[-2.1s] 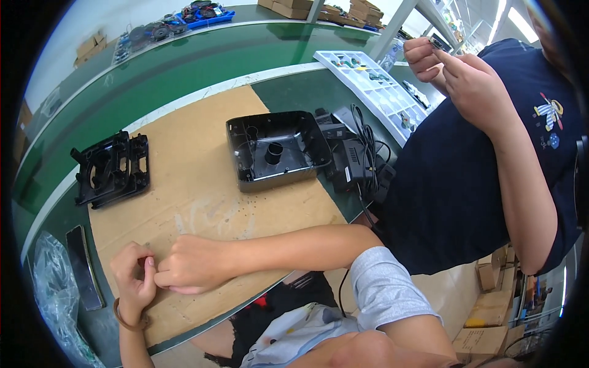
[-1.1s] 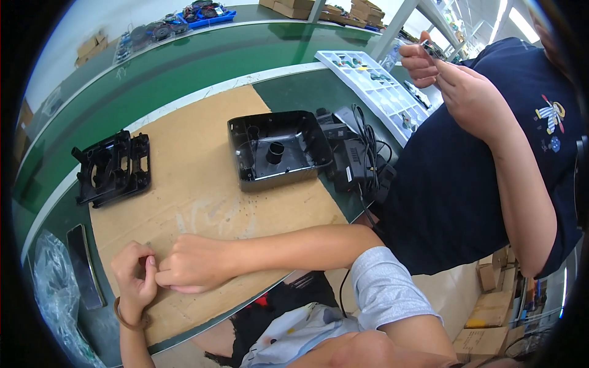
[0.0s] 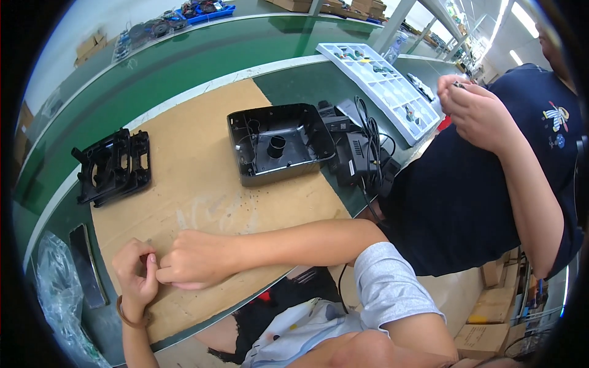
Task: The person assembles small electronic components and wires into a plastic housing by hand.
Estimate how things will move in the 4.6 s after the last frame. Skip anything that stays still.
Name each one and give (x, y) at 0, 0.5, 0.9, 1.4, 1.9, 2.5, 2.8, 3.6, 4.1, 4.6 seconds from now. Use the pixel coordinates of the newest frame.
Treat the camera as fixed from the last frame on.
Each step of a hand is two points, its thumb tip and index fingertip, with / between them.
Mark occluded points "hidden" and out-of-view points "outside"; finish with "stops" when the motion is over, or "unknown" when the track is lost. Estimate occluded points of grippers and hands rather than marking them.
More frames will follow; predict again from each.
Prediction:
left hand: (150, 254)/(150, 255) (149, 256)/(149, 255) (149, 254)/(150, 254) (150, 254)/(151, 253) (152, 253)/(150, 253) (162, 248)/(160, 247) (163, 249)/(160, 249) (167, 247)/(161, 246) stops
right hand: (178, 283)/(180, 276) (177, 283)/(179, 276) (177, 283)/(179, 275) (169, 258)/(162, 250) (171, 262)/(161, 251) (182, 254)/(174, 245) (183, 248)/(176, 242) (184, 241)/(180, 234) (185, 240)/(178, 233) (184, 245)/(179, 236)

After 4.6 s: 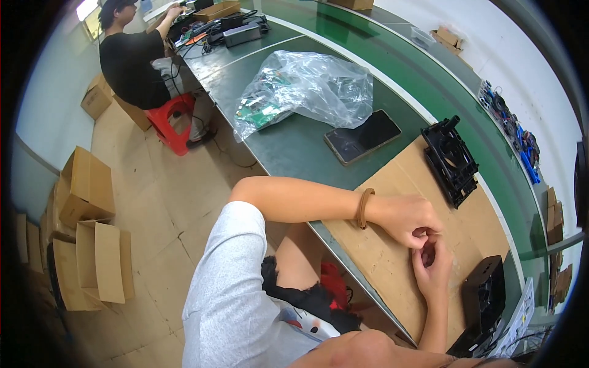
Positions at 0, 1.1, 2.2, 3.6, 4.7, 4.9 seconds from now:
left hand: (419, 239)/(421, 235) (440, 238)/(433, 238) (428, 251)/(427, 247) (425, 262)/(433, 253) (419, 265)/(427, 257) (419, 266)/(422, 257)
right hand: (415, 248)/(424, 244) (451, 254)/(465, 247) (428, 258)/(456, 253) (429, 263)/(461, 264) (430, 266)/(448, 272) (434, 267)/(460, 259)

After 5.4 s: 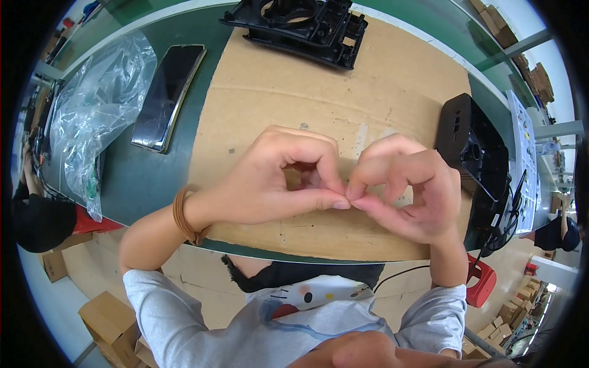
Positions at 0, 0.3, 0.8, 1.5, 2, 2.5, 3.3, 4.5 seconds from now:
left hand: (337, 210)/(326, 197) (338, 222)/(322, 205) (339, 230)/(331, 216) (338, 228)/(337, 207) (333, 190)/(336, 193) (329, 197)/(326, 192) (340, 209)/(346, 202) (336, 209)/(350, 209)
right hand: (352, 199)/(381, 189) (346, 209)/(361, 201) (382, 179)/(404, 168) (387, 212)/(405, 159) (406, 163)/(369, 143) (390, 180)/(382, 168) (356, 208)/(403, 216) (362, 213)/(413, 177)

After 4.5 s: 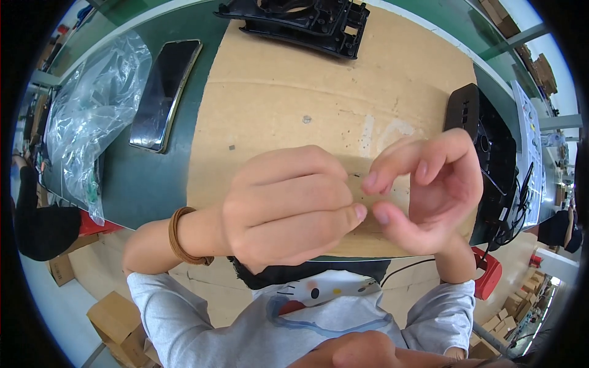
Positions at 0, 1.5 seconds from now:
left hand: (344, 206)/(359, 207) (340, 197)/(341, 200)
right hand: (372, 211)/(426, 172) (360, 205)/(403, 172)

